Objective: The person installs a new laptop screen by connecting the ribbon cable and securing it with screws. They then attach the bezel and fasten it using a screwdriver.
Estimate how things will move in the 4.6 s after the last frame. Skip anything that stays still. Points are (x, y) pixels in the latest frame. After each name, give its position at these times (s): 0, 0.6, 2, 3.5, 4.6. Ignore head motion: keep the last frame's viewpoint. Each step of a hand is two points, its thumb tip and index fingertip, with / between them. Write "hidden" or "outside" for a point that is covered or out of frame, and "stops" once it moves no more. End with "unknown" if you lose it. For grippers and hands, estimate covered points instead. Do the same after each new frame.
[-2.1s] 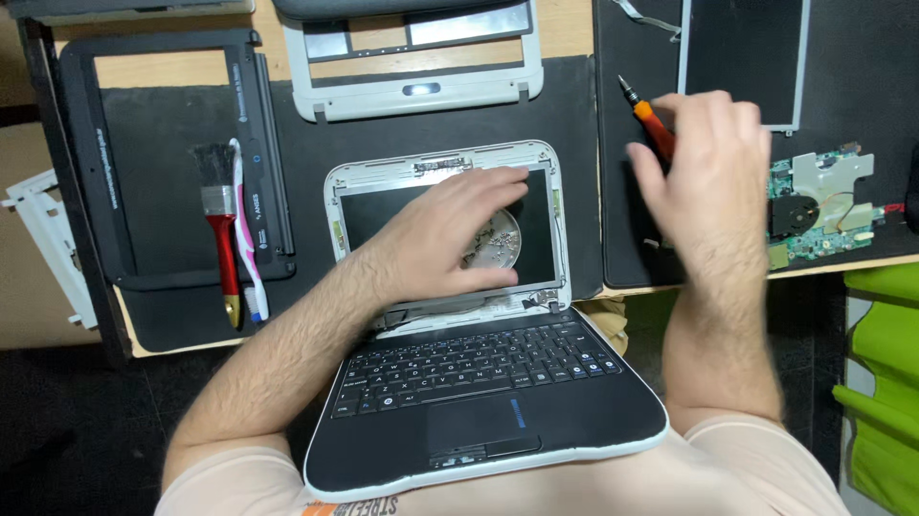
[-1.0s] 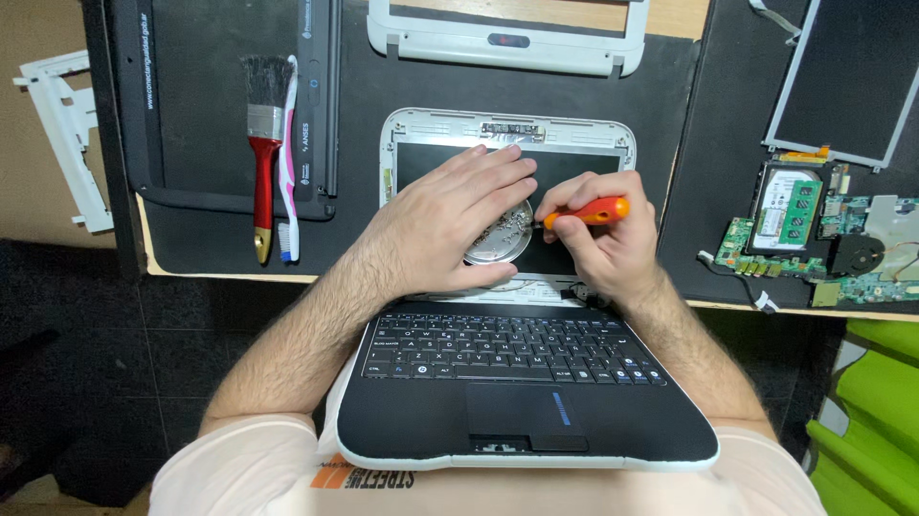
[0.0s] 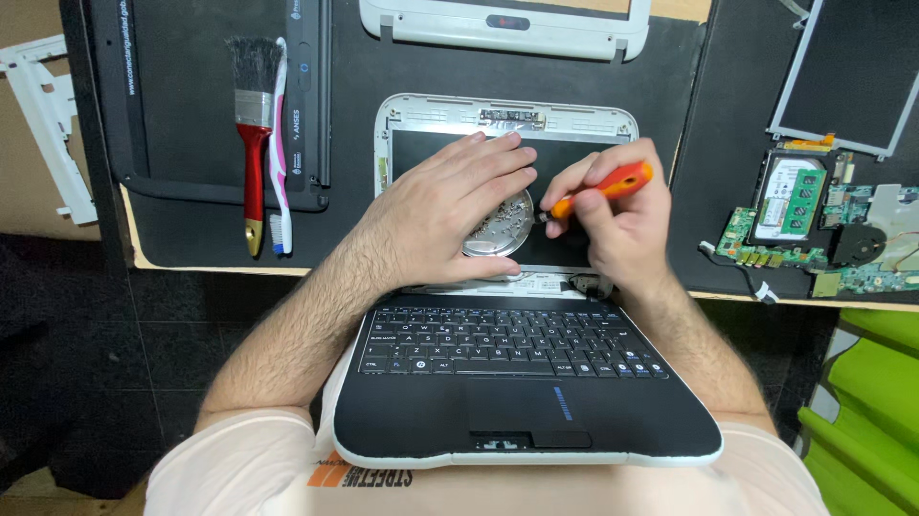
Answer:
orange-handled screwdriver: (597, 192) (595, 177) (641, 164) (578, 204) (591, 199)
left hand: (524, 272)/(532, 172) (511, 230)/(504, 217) (522, 181)/(527, 176) (501, 167)/(512, 167) (505, 214)/(513, 198)
right hand: (586, 194)/(598, 179) (577, 180)/(600, 162) (637, 153)/(661, 140) (537, 203)/(575, 189) (563, 201)/(599, 183)

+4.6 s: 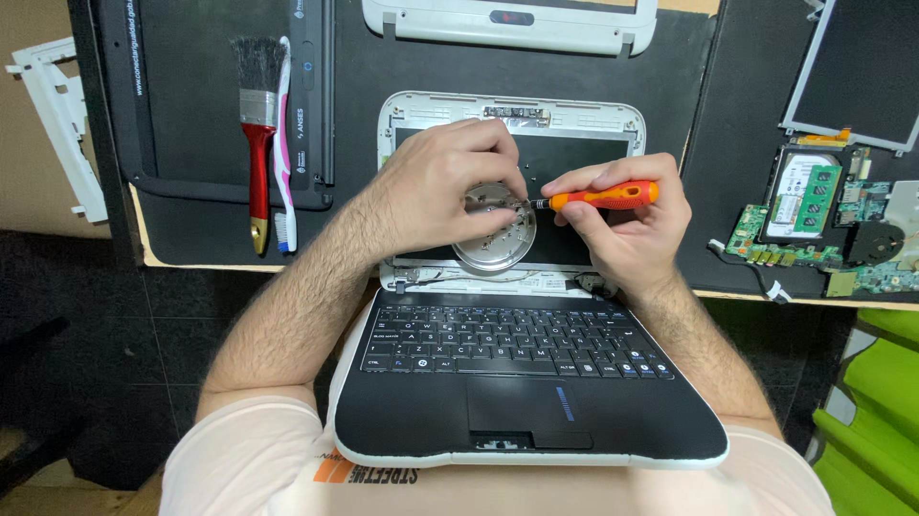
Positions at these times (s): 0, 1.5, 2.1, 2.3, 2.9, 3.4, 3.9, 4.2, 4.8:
orange-handled screwdriver: (595, 198) (615, 194) (605, 195) (606, 195) (600, 193) (603, 192) (602, 193) (606, 189) (600, 134)
round metal dish of screws: (494, 229) (494, 229) (496, 230) (491, 227) (350, 112) (415, 31) (436, 17) stops
left hand: (508, 213)/(516, 197) (500, 149)/(507, 152) (479, 198)/(492, 182) (468, 192)/(474, 186) (305, 83)/(306, 78) (365, 13)/outside (395, 47)/outside (469, 167)/(475, 140) (520, 181)/(514, 153)
right hand: (566, 200)/(602, 181) (585, 187)/(620, 177) (570, 190)/(604, 178) (572, 190)/(606, 179) (574, 187)/(606, 177) (572, 188)/(604, 176) (572, 189)/(603, 177) (574, 182)/(603, 170) (576, 132)/(598, 116)

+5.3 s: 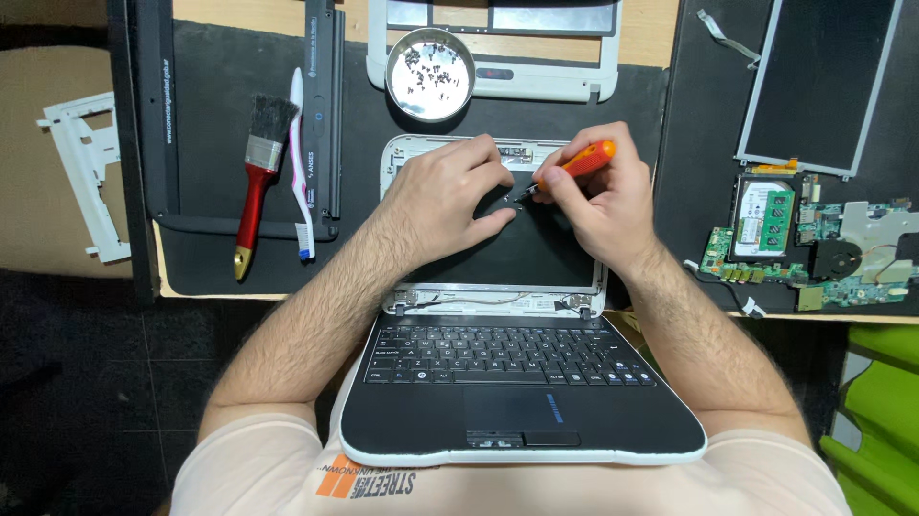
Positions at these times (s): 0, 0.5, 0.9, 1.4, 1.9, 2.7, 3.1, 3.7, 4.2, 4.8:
orange-handled screwdriver: (572, 166) (685, 155) (692, 160) (691, 162) (690, 164) (690, 166) (692, 166) (688, 177) stops
left hand: (509, 212)/(502, 185) (572, 177)/(577, 167) (598, 189)/(597, 166) (607, 181)/(604, 166) (610, 178)/(602, 172) (611, 179)/(602, 173) (608, 180)/(602, 173) (602, 182)/(598, 176) (601, 181)/(596, 175) (608, 187)/(599, 176)
right hand: (547, 166)/(569, 151) (656, 146)/(715, 118) (668, 149)/(725, 128) (670, 150)/(738, 122) (665, 156)/(740, 125) (662, 159)/(733, 130) (663, 158)/(735, 131) (651, 166)/(728, 144) (642, 172)/(717, 153) (650, 170)/(724, 149)

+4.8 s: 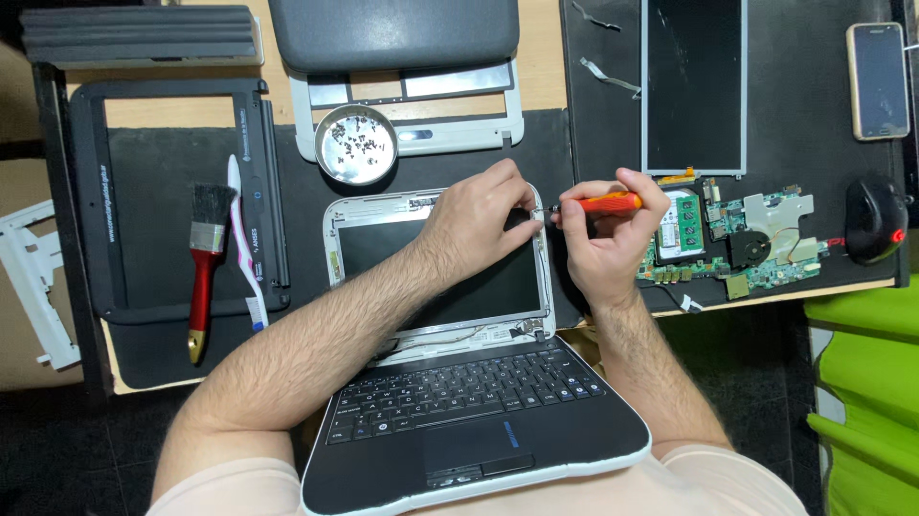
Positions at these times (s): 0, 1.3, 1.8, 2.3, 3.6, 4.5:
orange-handled screwdriver: (599, 204) (593, 198) (589, 197) (572, 187) stops
right hand: (567, 200)/(621, 174) (563, 195)/(607, 165) (563, 195)/(606, 163) (546, 193)/(593, 156) (555, 190)/(592, 165) (553, 191)/(602, 173)

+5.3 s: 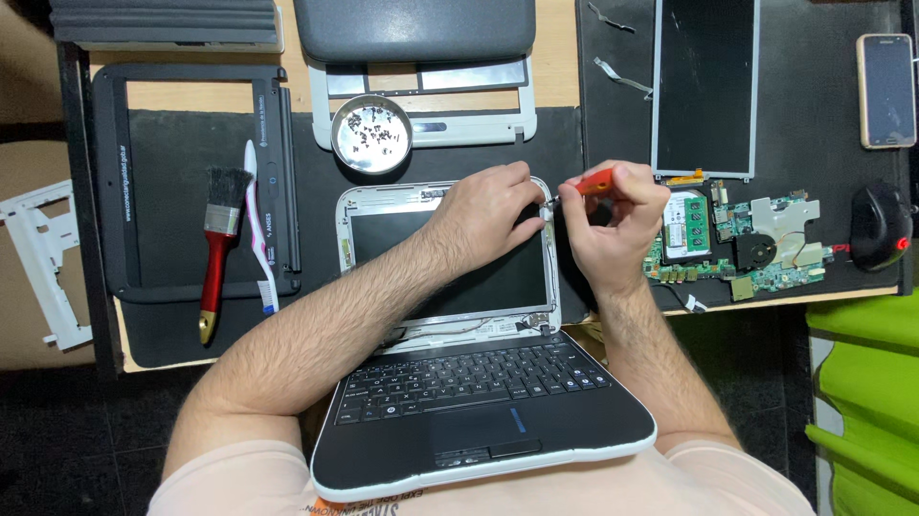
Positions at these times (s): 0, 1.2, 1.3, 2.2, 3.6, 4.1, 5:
orange-handled screwdriver: (589, 185) (544, 206) (535, 208) (529, 215) (356, 268) stops
left hand: (536, 221)/(533, 200) (405, 249)/(410, 238) (384, 270)/(395, 263) (348, 324)/(348, 314) (343, 334)/(340, 304) stops
right hand: (567, 185)/(616, 174) (521, 214)/(553, 169) (513, 215)/(542, 165) (508, 222)/(536, 170) (353, 294)/(338, 247) (352, 296)/(340, 251) (354, 294)/(345, 248)

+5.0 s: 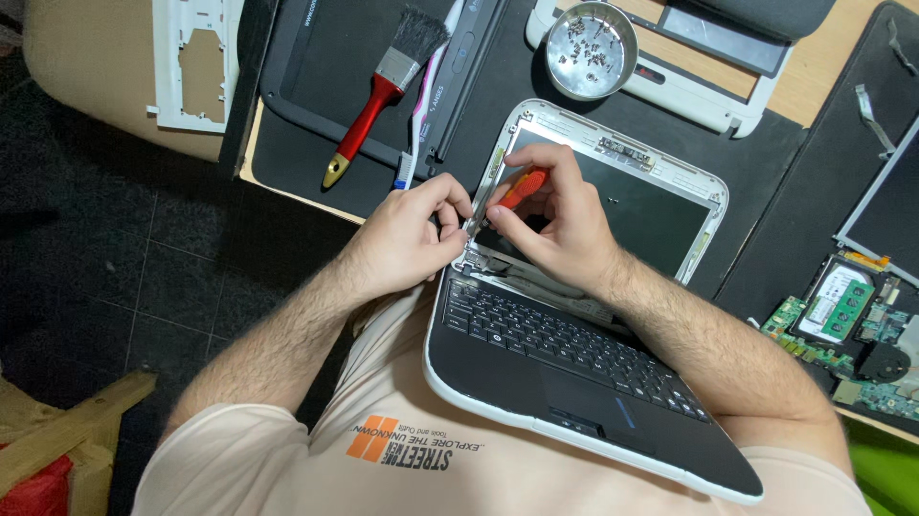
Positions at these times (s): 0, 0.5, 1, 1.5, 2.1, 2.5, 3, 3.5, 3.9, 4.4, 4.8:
orange-handled screwdriver: (517, 191) (521, 188) (511, 199) hidden hidden hidden hidden hidden hidden hidden (546, 245)
left hand: (458, 239)/(468, 216) (458, 233)/(469, 224) (452, 245)/(462, 218) (458, 243)/(452, 221) (463, 248)/(452, 229) (453, 240)/(447, 240) (454, 239)/(447, 239) (449, 241)/(446, 239) (455, 246)/(451, 239) (459, 248)/(455, 236) (456, 239)/(463, 228)
right hand: (496, 210)/(515, 159) (498, 207)/(517, 156) (490, 218)/(504, 173) (474, 237)/(453, 232) (477, 247)/(503, 255) (473, 244)/(487, 232) (446, 247)/(449, 233) (465, 250)/(472, 245) (467, 246)/(473, 249) (456, 247)/(466, 252) (541, 256)/(529, 234)

